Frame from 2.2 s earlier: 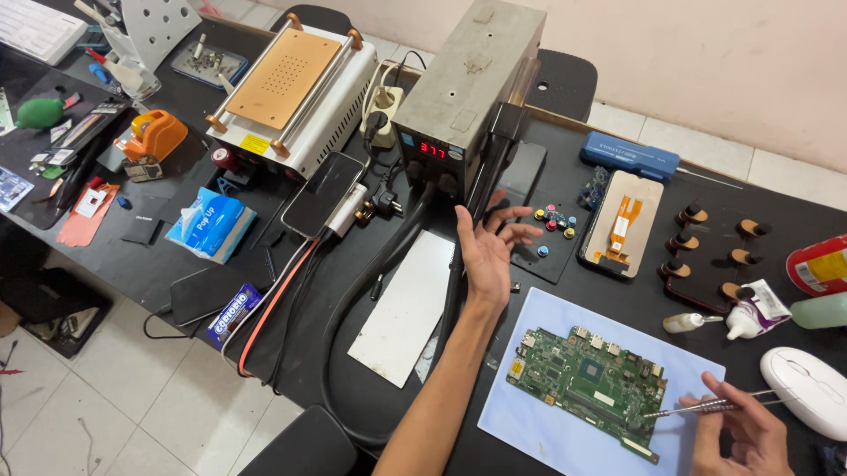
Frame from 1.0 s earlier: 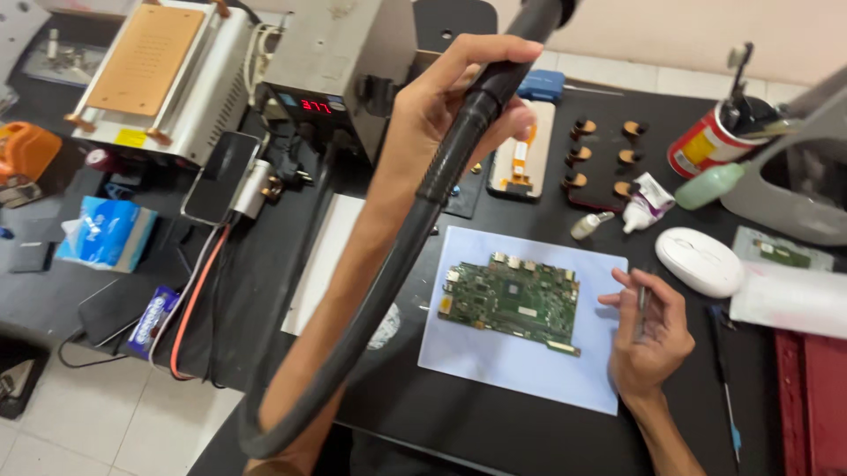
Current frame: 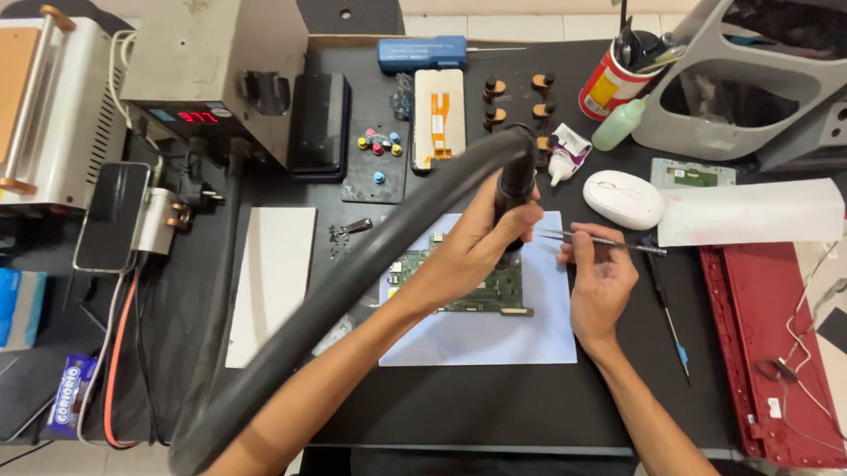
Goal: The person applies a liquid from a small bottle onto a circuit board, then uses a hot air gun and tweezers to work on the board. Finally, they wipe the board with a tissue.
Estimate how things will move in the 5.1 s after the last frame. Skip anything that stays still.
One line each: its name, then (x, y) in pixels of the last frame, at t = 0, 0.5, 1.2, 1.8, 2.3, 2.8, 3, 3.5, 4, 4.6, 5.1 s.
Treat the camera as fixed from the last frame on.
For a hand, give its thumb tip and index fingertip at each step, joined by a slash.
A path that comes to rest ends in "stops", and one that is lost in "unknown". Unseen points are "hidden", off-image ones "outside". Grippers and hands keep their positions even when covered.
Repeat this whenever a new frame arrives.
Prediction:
black hot air gun with hose: (516, 185) (514, 210) (513, 210) (522, 206) (513, 206) (518, 204) (512, 207) (501, 194) (506, 198) (505, 192) (518, 209)
left hand: (535, 215)/(536, 205) (546, 220)/(531, 219) (544, 223)/(526, 214) (551, 232)/(543, 233) (542, 222)/(533, 218) (544, 225)/(536, 229) (546, 225)/(532, 231) (533, 217)/(521, 220) (539, 220)/(532, 222) (535, 216)/(521, 214) (546, 233)/(536, 223)

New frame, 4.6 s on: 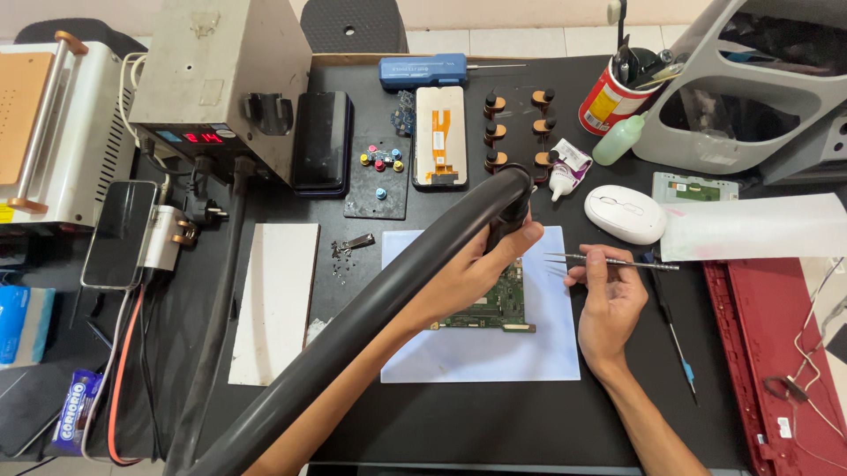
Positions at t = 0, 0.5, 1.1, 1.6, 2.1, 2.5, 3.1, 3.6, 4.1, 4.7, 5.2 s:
black hot air gun with hose: (510, 208) (523, 224) (521, 225) (491, 201) (443, 166) (469, 169) (512, 224) (513, 220) (514, 225) (516, 224) (507, 216)
metal tweezers: (613, 262) (614, 263) (614, 263) (597, 278) (540, 209) (592, 270) (603, 256) (617, 267) (605, 266) (636, 273) (632, 278)
small clear bottle with needle tip: hidden hidden hidden hidden (500, 199) (548, 251) (576, 239) (593, 245) (583, 246) stops
left hand: (540, 231)/(526, 229) (551, 248)/(540, 237) (555, 244)/(535, 235) (522, 212)/(507, 213) (472, 183)/(479, 166) (496, 191)/(499, 184) (544, 245)/(535, 241) (540, 240)/(535, 233) (543, 245)/(537, 239) (547, 245)/(537, 244) (538, 238)/(527, 237)
right hand: (596, 254)/(587, 250) (598, 255)/(588, 250) (599, 255)/(588, 251) (576, 256)/(572, 247) (506, 216)/(521, 198) (548, 260)/(570, 251) (563, 249)/(580, 246) (584, 258)/(598, 246) (571, 265)/(587, 241) (626, 260)/(618, 252) (620, 262)/(639, 246)

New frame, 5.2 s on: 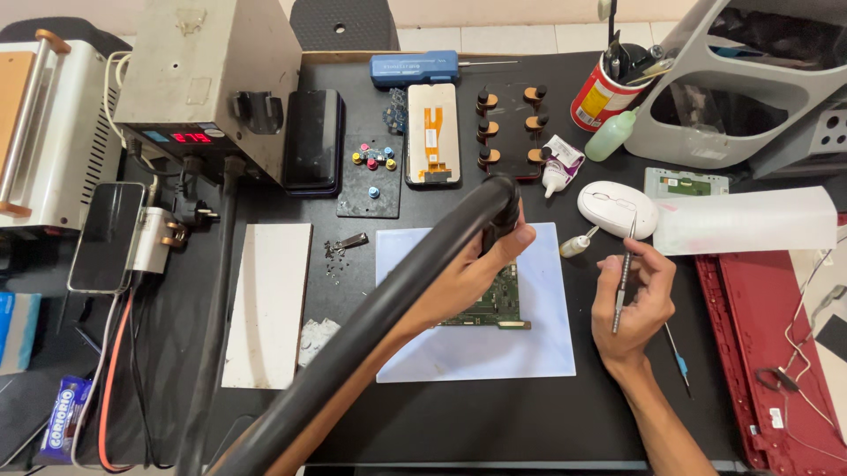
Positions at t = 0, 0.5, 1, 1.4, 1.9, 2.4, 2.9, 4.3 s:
black hot air gun with hose: (500, 214) (505, 227) (505, 225) (513, 230) (505, 219) (511, 218) (502, 223) (501, 224)
metal tweezers: (625, 275) (618, 264) (604, 240) (623, 280) (607, 264) (596, 255) (599, 255) (578, 258)
small clear bottle with needle tip: (574, 246) (574, 243) (574, 218) stops
left hand: (533, 237)/(520, 236) (541, 242)/(528, 239) (540, 242)/(526, 243) (542, 250)/(532, 249) (535, 240)/(519, 228) (537, 242)/(525, 241) stops
right hand: (613, 259)/(631, 242) (570, 255)/(601, 246) (566, 224)/(593, 226) (619, 264)/(618, 253) (593, 252)/(612, 239) (575, 255)/(568, 238) (578, 254)/(574, 238) (556, 267)/(568, 251)

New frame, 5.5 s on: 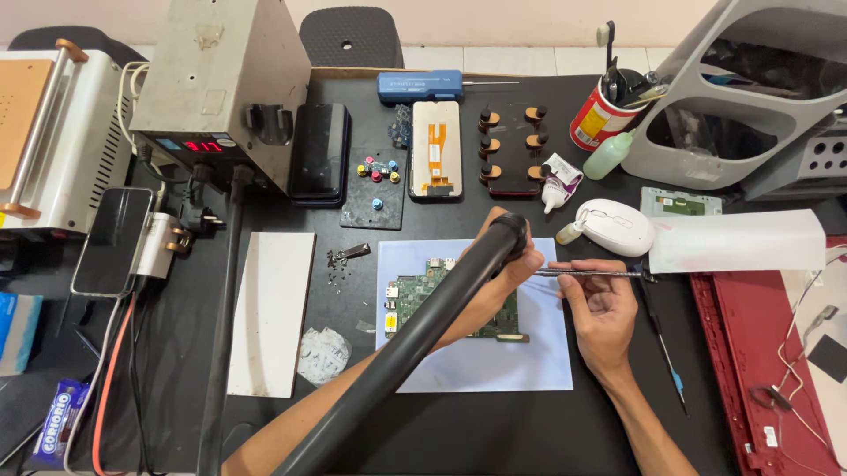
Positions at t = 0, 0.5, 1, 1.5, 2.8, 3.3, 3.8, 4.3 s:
metal tweezers: (588, 272) (571, 278) (576, 276) (575, 276) (567, 281) stops
right hand: (564, 280)/(577, 266) (551, 289)/(562, 271) (554, 287)/(565, 270) (556, 285)/(567, 271) (547, 291)/(555, 275) stops

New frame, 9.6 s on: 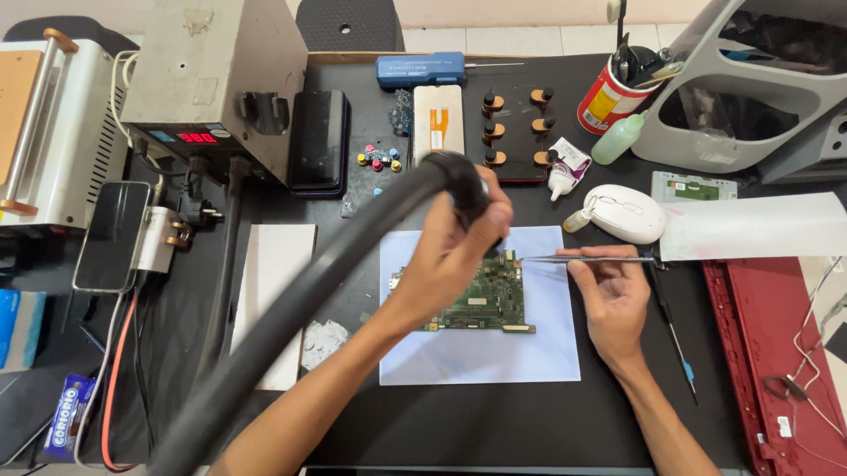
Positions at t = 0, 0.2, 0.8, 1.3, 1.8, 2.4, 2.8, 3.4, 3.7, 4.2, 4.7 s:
black hot air gun with hose: (470, 198) (436, 184) (437, 184) (451, 184) (476, 202) (477, 200) (477, 202) (501, 218) (500, 219) (508, 214) (511, 221)
metal tweezers: (590, 259) (614, 249) (623, 238) (619, 244) (619, 244) (616, 242) (617, 243) (620, 246) (621, 248) stops
tiny black chip: (520, 260) (550, 243) (557, 234) stops
left hand: (503, 213)/(503, 199) (469, 190)/(469, 183) (472, 195)/(471, 188) (485, 200)/(486, 193) (511, 224)/(509, 216) (512, 224)/(512, 216) (511, 224)/(511, 217) (532, 238)/(525, 235) (530, 234)/(522, 236) (539, 236)/(524, 246) (546, 238)/(529, 245)
right hand: (575, 266)/(588, 253) (598, 254)/(612, 242) (604, 244)/(618, 231) (601, 249)/(617, 237) (602, 245)/(618, 237) (600, 245)/(616, 236) (601, 244)/(617, 236) (601, 247)/(618, 238) stops

